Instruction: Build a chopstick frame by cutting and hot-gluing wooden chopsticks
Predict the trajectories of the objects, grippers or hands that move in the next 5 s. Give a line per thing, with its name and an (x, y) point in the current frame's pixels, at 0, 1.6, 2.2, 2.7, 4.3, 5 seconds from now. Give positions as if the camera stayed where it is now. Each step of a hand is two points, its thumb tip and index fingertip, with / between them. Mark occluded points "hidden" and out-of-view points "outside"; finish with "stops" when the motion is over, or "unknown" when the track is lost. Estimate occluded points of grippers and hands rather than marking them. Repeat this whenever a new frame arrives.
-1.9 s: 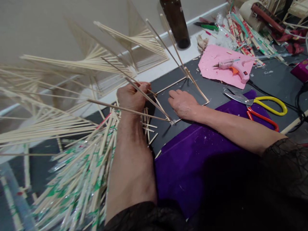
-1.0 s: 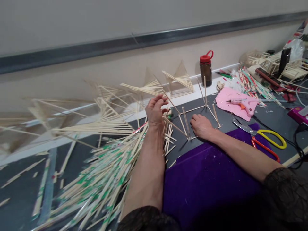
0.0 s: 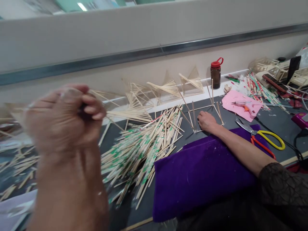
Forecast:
left hand: (92, 93)/(89, 94) (199, 139)/(199, 147) (206, 141)/(203, 146) (208, 142)/(204, 146) (212, 145)/(204, 146) (210, 144)/(203, 145)
right hand: (199, 121)/(199, 121) (218, 141)/(216, 139) (211, 129)/(211, 126) (210, 130)/(208, 126) (206, 127)/(204, 127) (209, 127)/(208, 127)

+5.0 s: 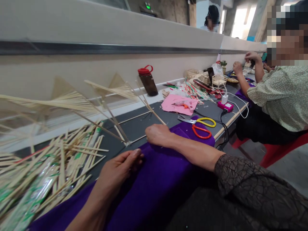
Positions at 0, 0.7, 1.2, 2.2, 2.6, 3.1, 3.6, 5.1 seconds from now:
left hand: (145, 149)/(141, 159) (146, 149)/(143, 159) (146, 150)/(144, 159) (135, 144)/(142, 154) (141, 149)/(142, 155) (143, 149)/(143, 152) (145, 155)/(146, 159) (146, 156)/(146, 159)
right hand: (150, 137)/(149, 138) (150, 138)/(149, 137) (150, 136)/(152, 135) (140, 143)/(142, 146) (136, 146)/(136, 151) (144, 146)/(143, 149) (150, 145)/(150, 147) (167, 144)/(168, 142)

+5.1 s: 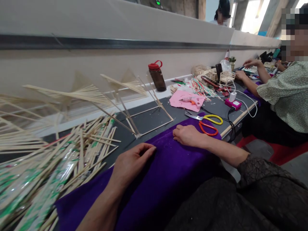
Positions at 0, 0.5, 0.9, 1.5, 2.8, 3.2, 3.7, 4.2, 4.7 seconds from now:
left hand: (154, 148)/(154, 151) (153, 147)/(155, 146) (154, 146)/(157, 149) (155, 151)/(157, 152) (110, 114)/(115, 102) (112, 110)/(118, 101) (124, 111)/(122, 100) (131, 112)/(128, 98) (135, 99)/(139, 96)
right hand: (174, 139)/(175, 137) (174, 134)/(175, 133) (190, 105)/(190, 108) (179, 74)/(181, 75) (156, 102)/(152, 101) (155, 103)/(151, 102) (158, 106)/(154, 104) (161, 105)/(159, 104) (159, 101)/(153, 99)

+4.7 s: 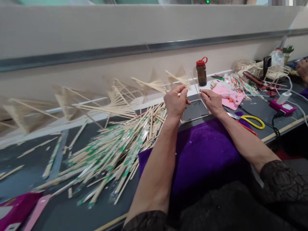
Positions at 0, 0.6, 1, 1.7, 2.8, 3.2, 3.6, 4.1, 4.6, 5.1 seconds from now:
left hand: (186, 89)/(189, 87) (193, 90)/(196, 88) (195, 92)/(198, 88) (198, 92)/(199, 89) stops

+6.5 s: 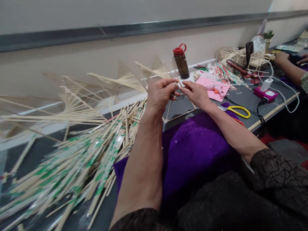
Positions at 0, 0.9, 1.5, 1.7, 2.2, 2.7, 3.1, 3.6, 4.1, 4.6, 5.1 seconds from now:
pink hot glue gun: (215, 89) (221, 79) (207, 71) (202, 74) (198, 76) (198, 78) stops
right hand: (180, 87)/(178, 85) (221, 86)/(221, 86) (208, 71)/(207, 76) (205, 73)/(206, 78) (202, 78)/(204, 83) (201, 79)/(202, 85) (201, 80)/(203, 85) (200, 80)/(204, 86) (200, 81)/(204, 89) stops

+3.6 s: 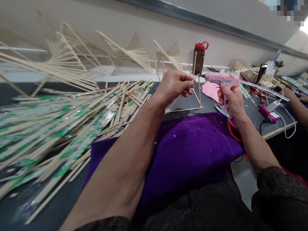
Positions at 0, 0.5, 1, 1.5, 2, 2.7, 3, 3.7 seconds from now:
pink hot glue gun: (223, 80) (223, 81) (222, 81) (222, 81) (225, 80) (228, 93) (227, 97) (231, 99)
right hand: (222, 83)/(220, 90) (221, 84)/(220, 93) (220, 85)/(220, 93) (219, 84)/(219, 93) (223, 81)/(220, 90) (229, 94)/(229, 97) (233, 96)/(235, 101) (196, 82)/(192, 83)

